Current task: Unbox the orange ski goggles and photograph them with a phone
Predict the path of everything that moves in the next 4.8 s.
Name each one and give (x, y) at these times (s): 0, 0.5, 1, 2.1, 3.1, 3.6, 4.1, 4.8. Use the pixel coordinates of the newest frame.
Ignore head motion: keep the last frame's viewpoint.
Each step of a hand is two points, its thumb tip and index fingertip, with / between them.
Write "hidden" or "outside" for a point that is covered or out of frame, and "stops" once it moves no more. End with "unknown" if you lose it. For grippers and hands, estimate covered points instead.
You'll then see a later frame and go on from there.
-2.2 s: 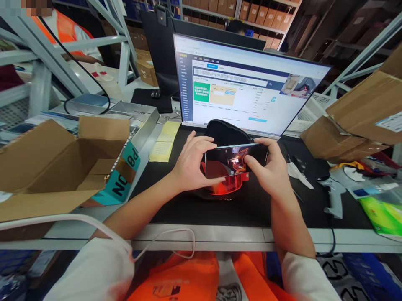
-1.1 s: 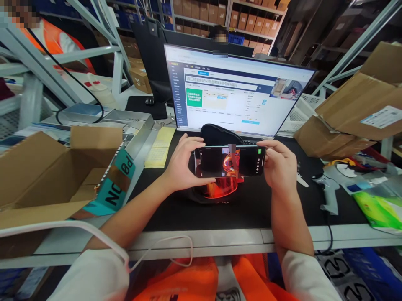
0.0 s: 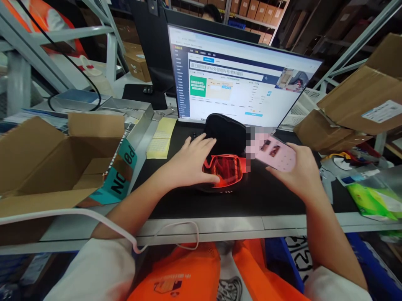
smartphone: (274, 152) (273, 171) (265, 169) hidden hidden (263, 169) stops
orange ski goggles: (225, 171) (227, 170) (231, 157) (222, 138) (239, 140) (195, 86) hidden hidden
left hand: (220, 180)/(218, 140) (221, 189)/(229, 153) (226, 174)/(224, 136) (216, 161)/(205, 112) (217, 169)/(201, 115) (163, 116)/(129, 72) unknown
right hand: (267, 167)/(283, 144) (269, 180)/(282, 173) (257, 172)/(265, 154) (232, 160)/(234, 116) (263, 154)/(252, 118) (289, 130)/(288, 109) (300, 127)/(296, 111) (302, 128)/(298, 113)

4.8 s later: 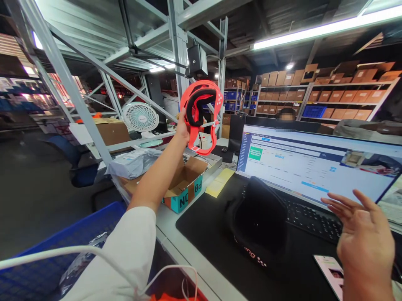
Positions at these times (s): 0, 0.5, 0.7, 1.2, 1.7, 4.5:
smartphone: (332, 274) (332, 274) (332, 274) (332, 274) (332, 274) (353, 292)
right hand: (354, 209)/(354, 192) (360, 204)/(351, 188) (359, 205)/(352, 189) (359, 205)/(350, 187) (356, 203)/(348, 187) (356, 296)/(351, 285)

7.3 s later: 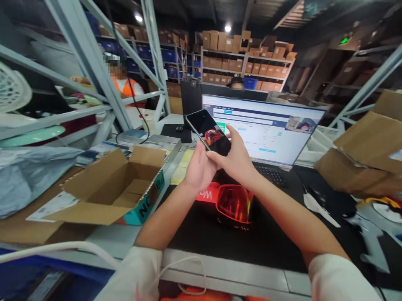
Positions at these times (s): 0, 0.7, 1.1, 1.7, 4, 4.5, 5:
smartphone: (209, 133) (190, 132) (200, 138) (204, 124) hidden hidden (130, 70)
left hand: (202, 137)/(221, 133) (175, 129)/(195, 127) (192, 140)/(205, 136) (206, 140)/(178, 116) unknown
right hand: (208, 152)/(222, 123) (188, 139)/(184, 117) (208, 95)/(193, 110) (231, 95)/(216, 101) outside outside outside

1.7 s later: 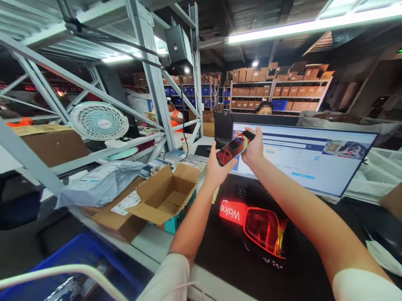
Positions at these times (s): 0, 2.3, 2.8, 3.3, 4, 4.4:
smartphone: (236, 147) hidden hidden (189, 114) (251, 151) (244, 154)
right hand: (260, 123)/(247, 129) outside outside outside (281, 139)/(264, 144) (269, 137)/(251, 146)

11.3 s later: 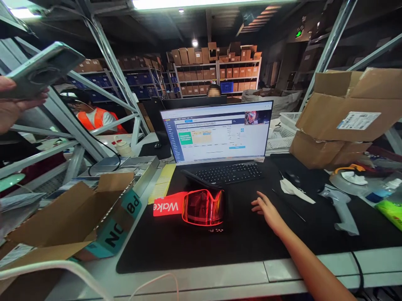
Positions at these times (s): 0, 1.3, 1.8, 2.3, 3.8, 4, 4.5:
right hand: (257, 196)/(254, 192) (257, 196)/(255, 192) (257, 196)/(255, 192) (256, 194)/(255, 189) (164, 134)/(169, 107) (160, 131)/(171, 107) (163, 136)/(172, 109)

